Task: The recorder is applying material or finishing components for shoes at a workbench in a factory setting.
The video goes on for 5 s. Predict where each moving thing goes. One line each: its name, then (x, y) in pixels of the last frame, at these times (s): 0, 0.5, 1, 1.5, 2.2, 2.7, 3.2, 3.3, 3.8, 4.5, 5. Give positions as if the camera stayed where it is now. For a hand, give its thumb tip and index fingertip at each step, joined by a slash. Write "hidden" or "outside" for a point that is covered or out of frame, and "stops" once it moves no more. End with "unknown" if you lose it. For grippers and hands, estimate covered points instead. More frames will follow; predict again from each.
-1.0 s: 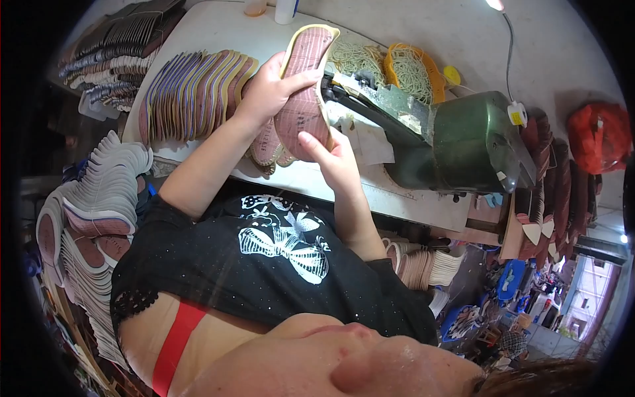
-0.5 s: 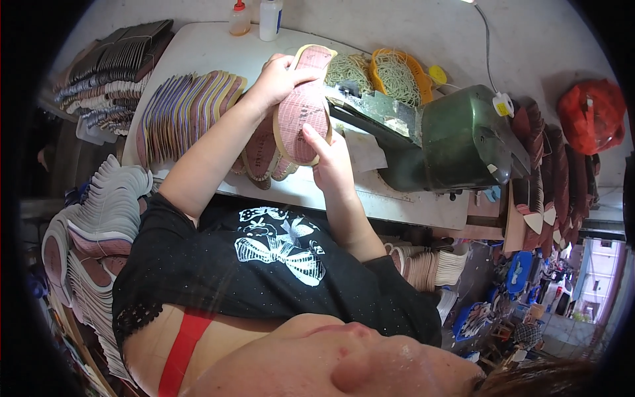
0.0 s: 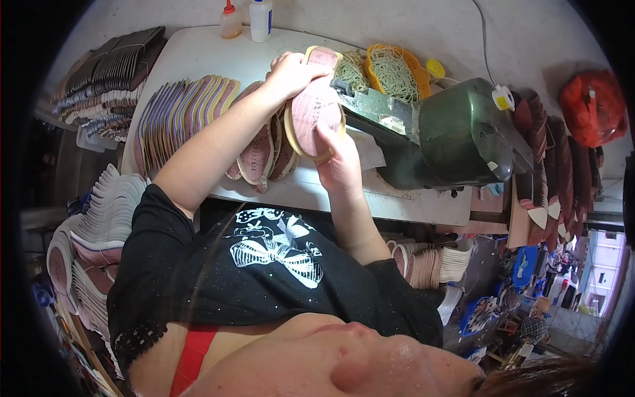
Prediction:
pink insole with yellow edging: (316, 104) (310, 96) (295, 87) (277, 92) (313, 132) (313, 111) (318, 84) (316, 81) (292, 81) (320, 131) (248, 106)
left hand: (325, 71)/(315, 75) (327, 68)/(320, 49) (306, 84)/(295, 71) (300, 84)/(282, 78) (318, 102)/(288, 119) (315, 83)/(289, 92) (318, 62)/(290, 47) (316, 70)/(317, 45) (300, 82)/(291, 72) (325, 91)/(287, 102) (246, 35)/(243, 54)
right hand: (324, 125)/(316, 111) (306, 115)/(292, 111) (327, 94)/(311, 94) (325, 87)/(312, 88) (310, 139)/(304, 133) (302, 150)/(291, 145) (314, 103)/(296, 107) (314, 96)/(295, 101) (324, 92)/(302, 93) (333, 151)/(320, 145) (256, 124)/(259, 104)

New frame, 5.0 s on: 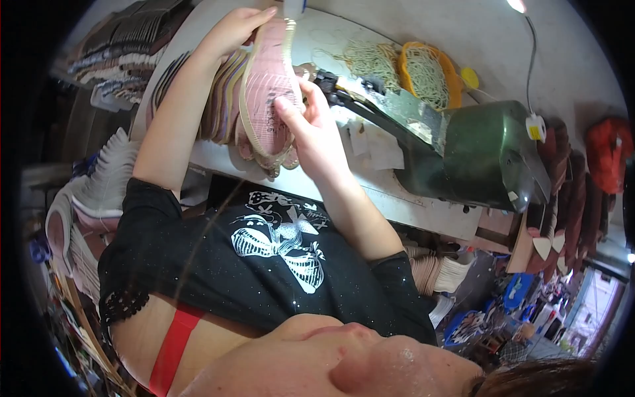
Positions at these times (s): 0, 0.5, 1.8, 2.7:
pink insole with yellow edging: (270, 87) (243, 99) (250, 116) hidden
pink insole with yellow edging: hidden (225, 97) (215, 105) (326, 113)
left hand: (276, 12)/(270, 31) (224, 69)/(220, 71) (219, 82)/(215, 85) (331, 104)/(331, 97)
right hand: (276, 110)/(282, 88) (246, 133)/(242, 110) (248, 149)/(260, 118) (331, 134)/(319, 117)

